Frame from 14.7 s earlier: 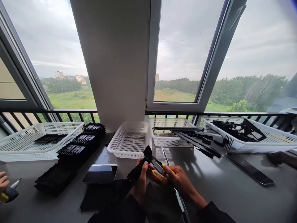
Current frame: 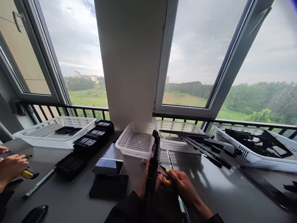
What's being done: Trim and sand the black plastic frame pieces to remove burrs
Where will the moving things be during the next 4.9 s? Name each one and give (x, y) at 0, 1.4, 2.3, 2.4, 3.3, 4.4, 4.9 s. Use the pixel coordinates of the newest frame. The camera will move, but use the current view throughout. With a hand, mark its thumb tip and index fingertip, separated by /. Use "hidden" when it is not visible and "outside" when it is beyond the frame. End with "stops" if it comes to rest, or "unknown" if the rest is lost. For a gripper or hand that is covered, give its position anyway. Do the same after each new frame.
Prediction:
long black plastic frame piece: (152, 173) (159, 162) (154, 162) (154, 162) (149, 164) (146, 163) (146, 159)
yellow and black utility knife: (169, 173) (176, 168) (176, 169) (174, 173) (177, 173) (199, 174) (199, 174)
dark gray sandpaper sheet: hidden hidden (164, 198) (164, 198) (164, 198) (174, 181) (150, 195)
left hand: (159, 164)/(155, 155) (159, 164)/(157, 158) (152, 158)/(149, 152) (152, 158)/(149, 151) (147, 154)/(144, 149) (144, 154)/(141, 148) (144, 154)/(142, 148)
right hand: (169, 169)/(173, 183) (172, 164)/(175, 179) (170, 165)/(175, 181) (167, 168)/(173, 183) (177, 167)/(176, 170) (171, 171)/(171, 178) (162, 197)/(156, 190)

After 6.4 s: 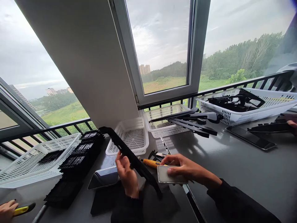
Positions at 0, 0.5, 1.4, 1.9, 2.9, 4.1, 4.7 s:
long black plastic frame piece: (132, 159) (151, 158) (155, 155) (158, 150) (157, 146) (156, 146) (160, 148)
white sanding block: (172, 175) (164, 175) (161, 173) (168, 160) (167, 160) (164, 171) (168, 158)
left hand: (124, 156)/(121, 151) (145, 155)/(153, 155) (149, 157)/(155, 164) (157, 161)/(161, 162) (158, 160)/(162, 164) (159, 160)/(163, 163) (165, 164)/(169, 164)
right hand: (166, 174)/(161, 170) (159, 175)/(159, 171) (157, 172)/(161, 167) (164, 153)/(167, 155) (163, 157)/(165, 154) (159, 165)/(165, 167) (165, 153)/(170, 156)

